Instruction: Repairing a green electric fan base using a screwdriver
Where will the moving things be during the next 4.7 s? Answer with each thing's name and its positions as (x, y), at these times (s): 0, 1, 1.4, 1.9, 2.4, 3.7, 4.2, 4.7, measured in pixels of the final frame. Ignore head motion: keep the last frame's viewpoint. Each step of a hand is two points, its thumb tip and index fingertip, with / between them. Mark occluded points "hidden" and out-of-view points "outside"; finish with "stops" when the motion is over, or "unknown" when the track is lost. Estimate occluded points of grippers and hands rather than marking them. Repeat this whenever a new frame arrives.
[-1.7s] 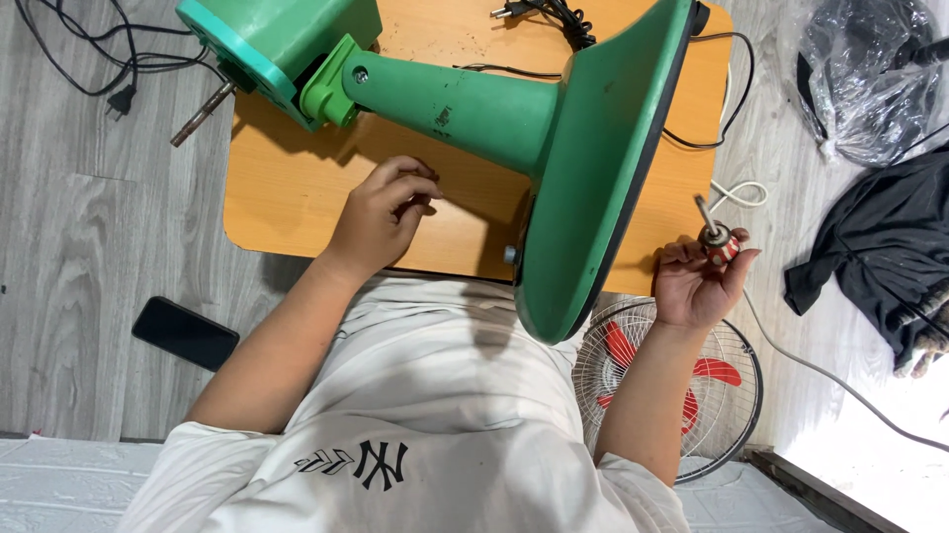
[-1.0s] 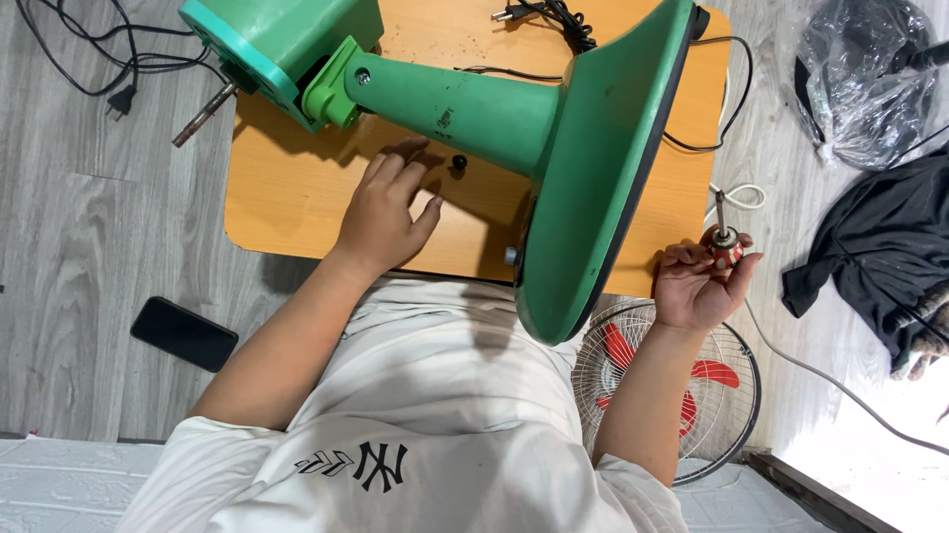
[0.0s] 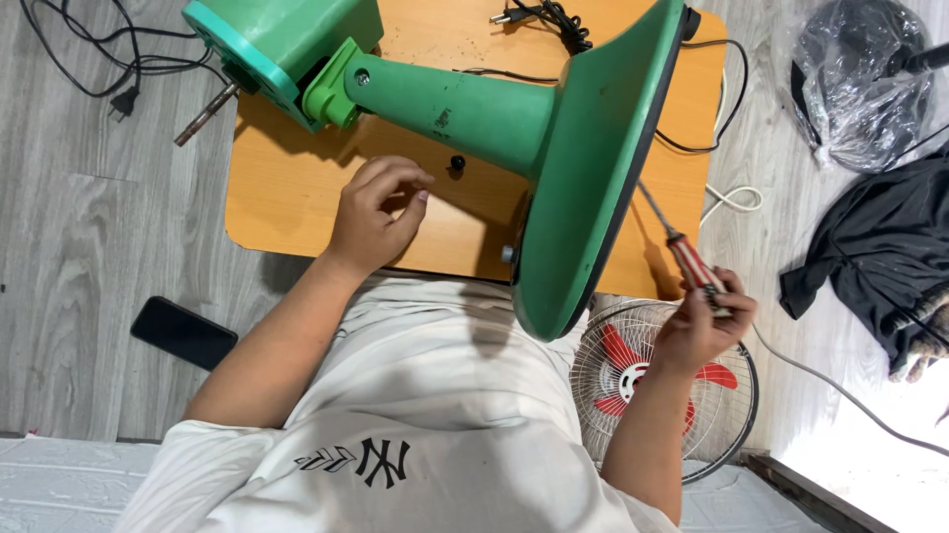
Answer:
green electric fan body: (494, 127) (494, 127) (494, 127) (494, 127) (494, 127) (494, 127) (504, 127) (485, 163)
red and white handled screwdriver: (678, 244) (630, 234) (630, 234) (630, 234) (630, 234) (630, 234) (632, 218) (627, 198)
black rubber foot with screw: (691, 22) (691, 22) (691, 22) (691, 22) (691, 22) (691, 22) (695, 45) (646, 125)
left hand: (424, 196)/(432, 187) (620, 528)/(656, 528) (624, 498)/(649, 515) (633, 469)/(644, 475) (629, 461)/(646, 468) (457, 201)/(477, 147) (423, 115)/(475, 48) (424, 149)/(458, 95)
right hand: (698, 287)/(720, 302) (331, 350)/(309, 344) (316, 374)/(349, 354) (330, 368)/(314, 338) (327, 366)/(351, 350) (525, 436)/(521, 418) (615, 251)/(649, 232) (611, 250)/(638, 216)

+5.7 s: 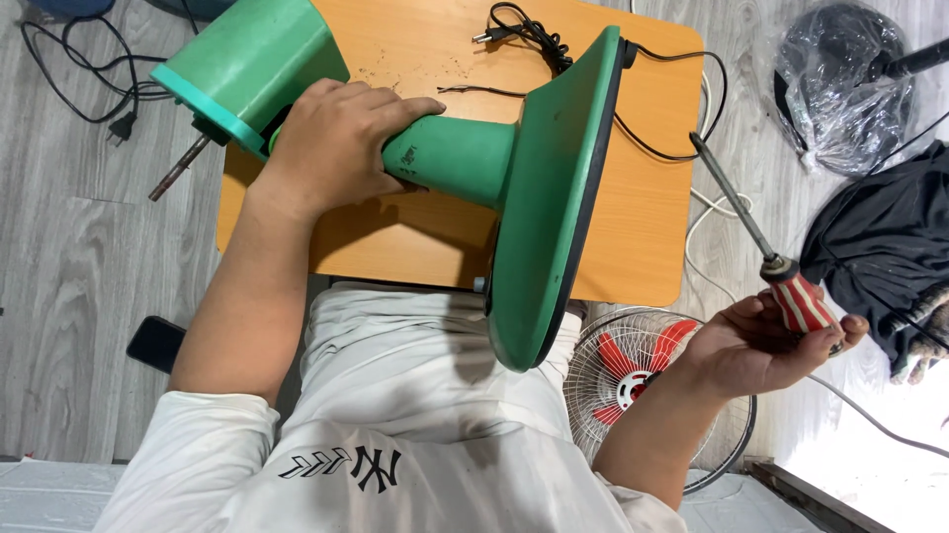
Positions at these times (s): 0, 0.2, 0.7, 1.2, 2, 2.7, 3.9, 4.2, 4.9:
green electric fan body: (467, 161) (465, 164) (465, 166) (470, 173) (460, 171) (461, 173) (513, 93) (513, 94) (505, 105)
red and white handled screwdriver: (774, 264) (782, 249) (752, 187) (794, 156) (820, 154) (840, 141) (820, 150) (818, 116) (813, 163)
black rubber foot with screw: (629, 55) (628, 61) (624, 63) (632, 75) (631, 77) hidden (644, 57) (645, 64) (635, 75)
left hand: (396, 170)/(432, 101) (406, 177)/(433, 101) (469, 211)/(454, 87) (541, 171)/(560, 42) (614, 132)/(644, 59) (625, 75)/(621, 96) (626, 79)/(622, 88) (629, 81)/(619, 97) (615, 93)/(625, 100)
right hand: (835, 332)/(856, 321) (843, 318)/(866, 307) (832, 245)/(842, 221) (899, 202)/(913, 181) (927, 220)/(914, 169) outside/(932, 178) (932, 210)/(907, 181) (901, 206)/(917, 175) outside/(892, 225)

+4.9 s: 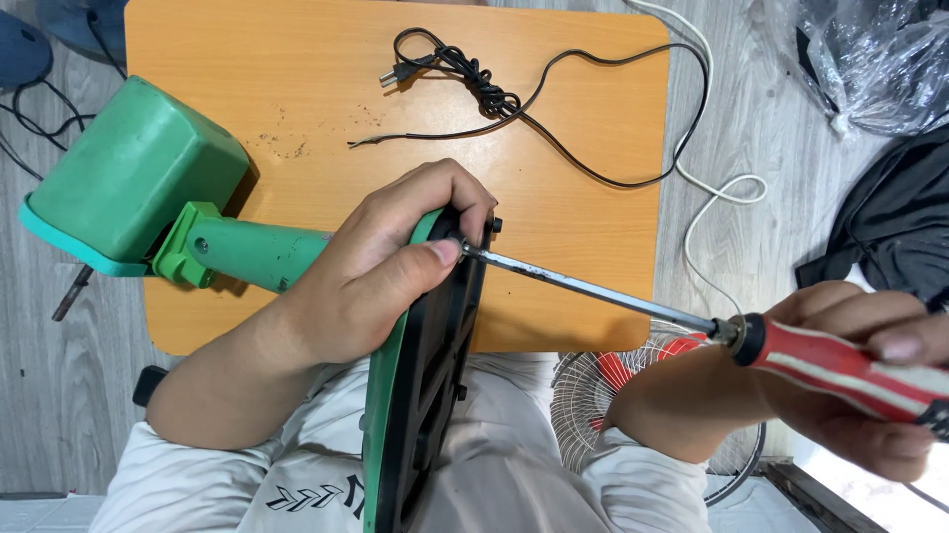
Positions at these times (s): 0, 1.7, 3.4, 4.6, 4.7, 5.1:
green electric fan body: (323, 266) (304, 297) (254, 335) stops
red and white handled screwdriver: (730, 333) (744, 270) (824, 146) (840, 185) (835, 154) (835, 157)
left hand: (447, 257)/(477, 243) (438, 254)/(469, 230) (420, 232)/(447, 216) stops
right hand: (936, 468)/(880, 341) outside/(918, 280) outside outside outside (944, 230)/(947, 203)

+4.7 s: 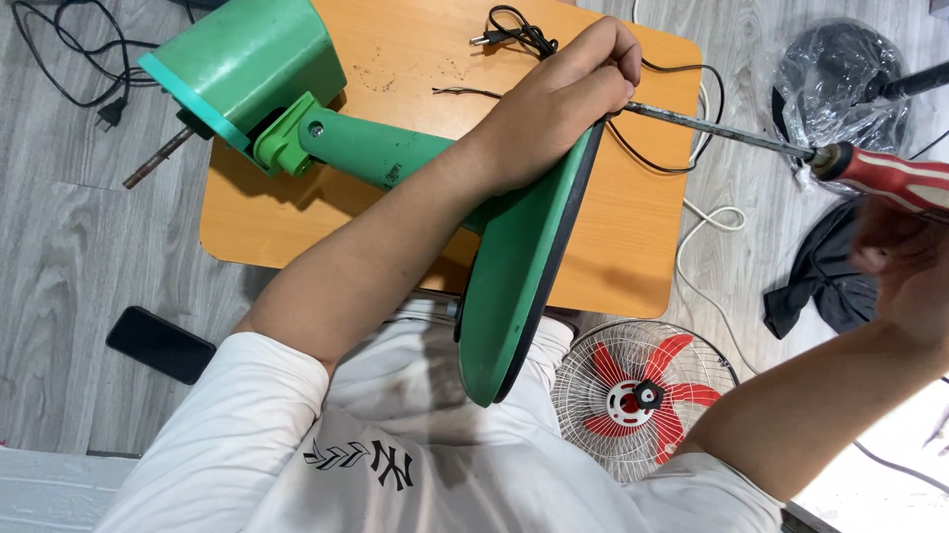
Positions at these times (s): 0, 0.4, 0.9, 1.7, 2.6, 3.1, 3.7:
red and white handled screwdriver: (821, 158) (822, 160) (838, 167) (859, 149) (814, 172) (814, 168) (814, 164)
right hand: (946, 211)/(908, 186) (900, 211)/(901, 189) outside/(945, 162) (937, 228)/(932, 195) (932, 220)/(932, 176) outside/(936, 170) outside/(923, 170)

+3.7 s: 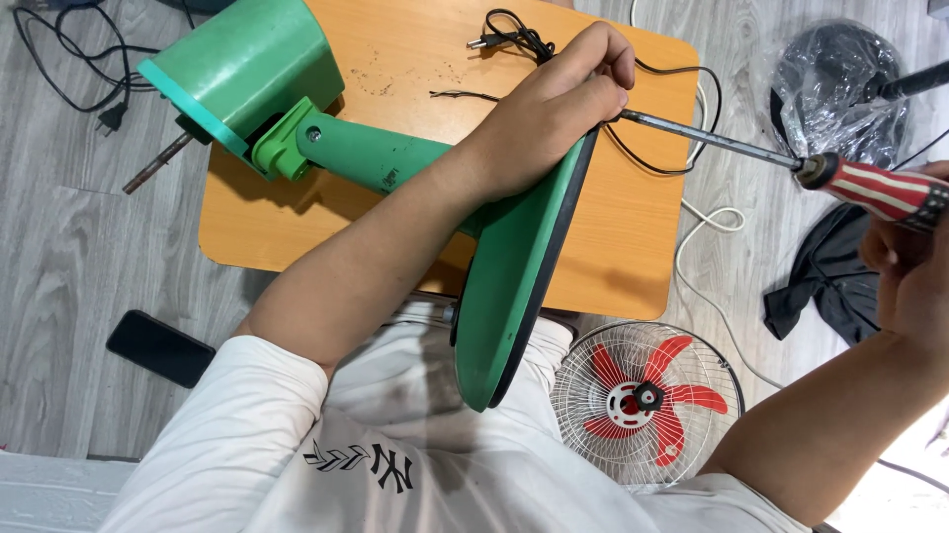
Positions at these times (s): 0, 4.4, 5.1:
red and white handled screwdriver: (808, 169) (840, 178) (827, 174)
left hand: (613, 98)/(627, 90) (616, 101)/(630, 91) (611, 103)/(621, 114)
right hand: outside/(915, 174) outside/(931, 239) outside/(924, 231)

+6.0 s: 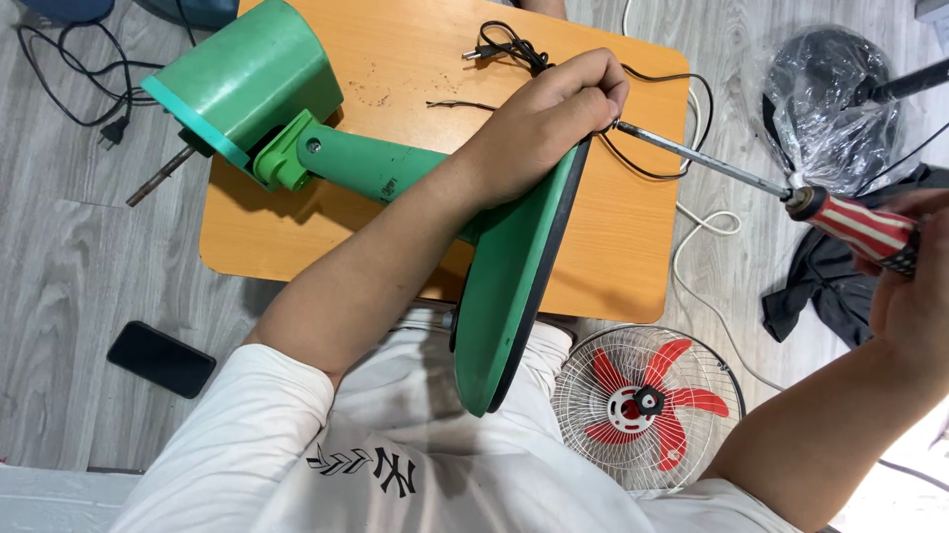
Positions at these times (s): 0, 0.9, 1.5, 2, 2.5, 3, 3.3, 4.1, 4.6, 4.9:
red and white handled screwdriver: (798, 200) (810, 206) (829, 207) (818, 191) (806, 205) (753, 210) (705, 225) (703, 205) (685, 211) (683, 210)
black rubber foot with screw: hidden hidden (601, 114) (602, 114) (614, 116) (630, 120) (642, 122) (408, 241) hidden hidden
left hand: (602, 108)/(611, 121) (602, 127)/(598, 123) (593, 138)/(602, 122) (582, 126)/(591, 113) (583, 82)/(585, 89) (610, 97)/(612, 85) (648, 153)/(641, 115) (398, 253)/(408, 235) (415, 225)/(422, 213) (400, 225)/(413, 217)
right hand: (944, 215)/(921, 201) outside/(946, 225) (941, 304)/outside outside/(941, 200) (896, 291)/outside (780, 270)/(820, 269) (724, 276)/(751, 271) (725, 259)/(742, 261) (712, 263)/(734, 261) (710, 261)/(735, 257)

